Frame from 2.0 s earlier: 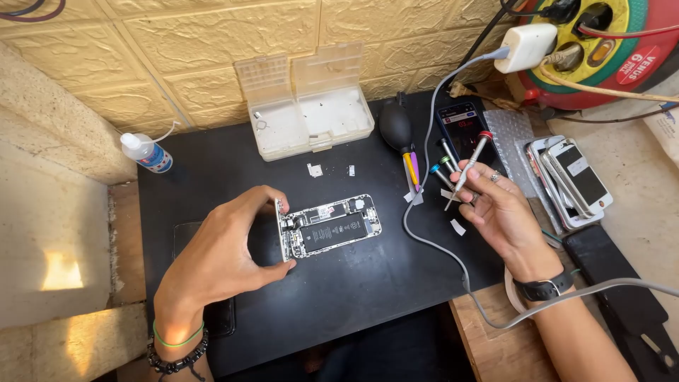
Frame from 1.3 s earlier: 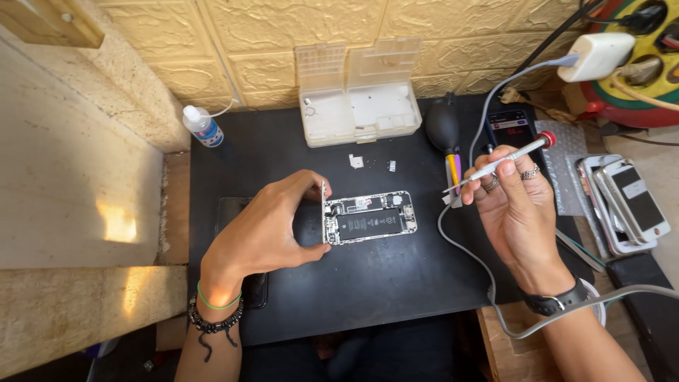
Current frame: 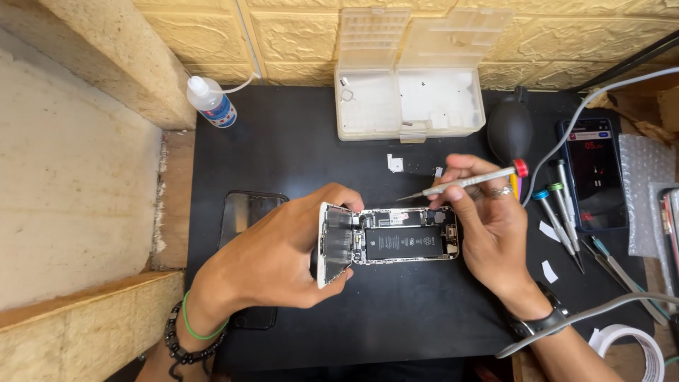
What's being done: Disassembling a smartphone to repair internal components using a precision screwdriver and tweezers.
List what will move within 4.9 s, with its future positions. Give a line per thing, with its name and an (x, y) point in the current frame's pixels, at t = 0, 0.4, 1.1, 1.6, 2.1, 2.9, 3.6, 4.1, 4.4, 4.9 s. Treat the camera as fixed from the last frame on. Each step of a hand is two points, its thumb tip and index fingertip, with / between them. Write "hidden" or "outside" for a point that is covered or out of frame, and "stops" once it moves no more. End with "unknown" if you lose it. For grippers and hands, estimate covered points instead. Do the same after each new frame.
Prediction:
red-capped precision screwdriver: (467, 181) (499, 176) (510, 190) (541, 205) (547, 208) (522, 207) (515, 203) (499, 206) (496, 207) (491, 209)
left hand: (350, 270)/(353, 230) (352, 263)/(365, 213) (351, 260)/(363, 217) (351, 263)/(361, 222) (351, 266)/(361, 221) (354, 262)/(354, 232) (353, 261)/(362, 220) (354, 260)/(362, 219) (352, 260)/(360, 219) (350, 260)/(358, 223)
right hand: (452, 187)/(451, 160) (486, 181)/(486, 146) (490, 198)/(503, 172) (526, 209)/(527, 191) (531, 212)/(531, 195) (505, 209)/(522, 185) (496, 209)/(515, 201) (479, 214)/(497, 207) (475, 213)/(494, 207) (473, 216)/(491, 207)

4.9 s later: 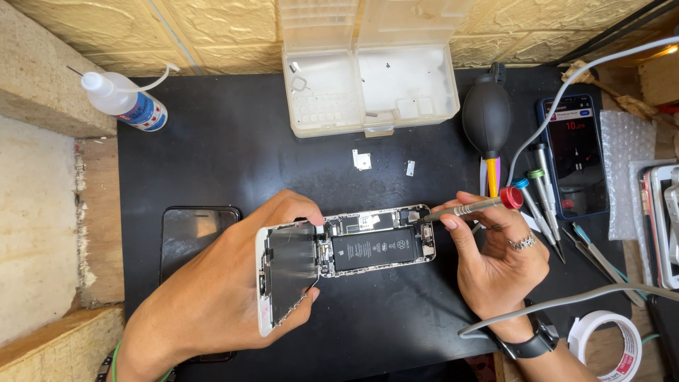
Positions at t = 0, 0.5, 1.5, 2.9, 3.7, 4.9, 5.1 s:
right hand: (449, 217)/(469, 207) (443, 220)/(460, 208) (444, 220)/(464, 204) (449, 217)/(466, 192) (442, 219)/(528, 181) (426, 229)/(501, 198) (436, 221)/(504, 195)

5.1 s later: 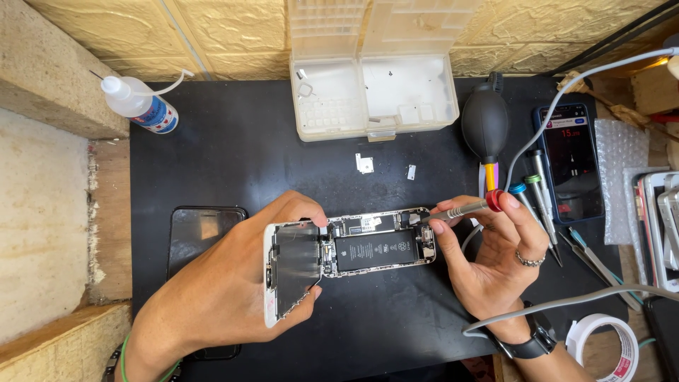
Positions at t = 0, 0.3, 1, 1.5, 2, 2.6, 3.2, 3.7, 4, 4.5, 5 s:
red-capped precision screwdriver: (459, 211) (462, 212) (459, 212) (461, 212) (474, 208) (468, 185) (434, 172) (404, 177) (396, 179) (400, 189) (395, 212)
left hand: (317, 287)/(321, 245) (317, 287)/(321, 245) (316, 285)/(320, 246) (316, 286)/(320, 244) (312, 289)/(311, 253) (314, 296)/(305, 262) (314, 292)/(307, 257) (308, 292)/(304, 255) (306, 295)/(302, 252) stops
right hand: (437, 223)/(501, 197) (439, 223)/(506, 199) (437, 223)/(503, 199) (439, 224)/(506, 198) (451, 219)/(534, 186) (443, 195)/(538, 148) (419, 186)/(491, 127) (395, 193)/(450, 126) (384, 197)/(434, 134) (387, 206)/(436, 149) (379, 235)/(427, 186)

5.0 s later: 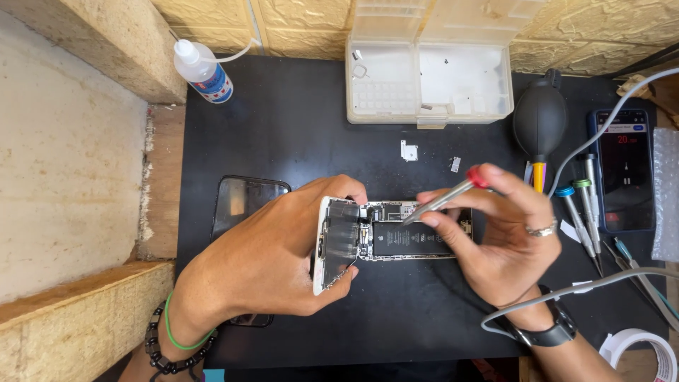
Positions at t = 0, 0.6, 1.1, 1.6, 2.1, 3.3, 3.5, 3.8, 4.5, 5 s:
red-capped precision screwdriver: (445, 198) (516, 203) (519, 208) (512, 206) stops
left hand: (350, 266)/(354, 222) (356, 264)/(363, 218) (360, 266)/(371, 210) (358, 265)/(368, 211) (356, 263)/(365, 217) (355, 263)/(365, 218) (355, 262)/(365, 221) (355, 264)/(364, 223) stops
right hand: (423, 220)/(484, 173) (492, 214)/(578, 187) (492, 218)/(575, 202) (488, 218)/(565, 201) (488, 216)/(565, 199) (490, 216)/(566, 201) (489, 215)/(566, 198) (489, 215)/(566, 193) stops

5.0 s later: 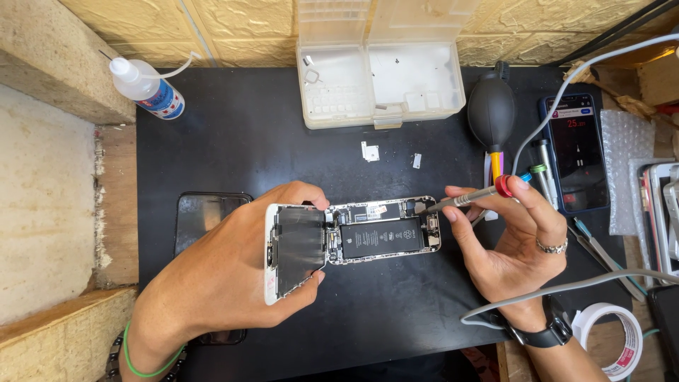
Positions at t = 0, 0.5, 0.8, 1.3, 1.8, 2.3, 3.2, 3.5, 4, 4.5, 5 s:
right hand: (449, 209)/(515, 180) (457, 207)/(525, 185) (455, 205)/(524, 185) (452, 208)/(520, 188) (449, 209)/(515, 187) (450, 217)/(511, 201) (433, 219)/(501, 200) (442, 214)/(503, 197) (443, 213)/(503, 203) (441, 214)/(503, 203) (452, 204)/(518, 180)

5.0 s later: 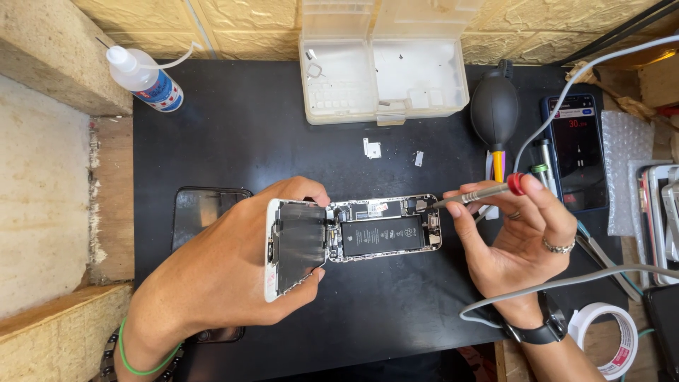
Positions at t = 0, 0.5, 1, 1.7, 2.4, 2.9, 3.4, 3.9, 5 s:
red-capped precision screwdriver: (474, 195) (472, 197) (464, 203) (464, 202) (468, 203) (478, 201) (492, 175) (484, 176) (506, 175)
right hand: (455, 202)/(523, 179) (452, 205)/(520, 184) (438, 219)/(507, 198) (443, 210)/(508, 194) (447, 210)/(513, 197) (456, 210)/(530, 198) (472, 183)/(557, 165) (462, 183)/(543, 155) (494, 173)/(492, 175)

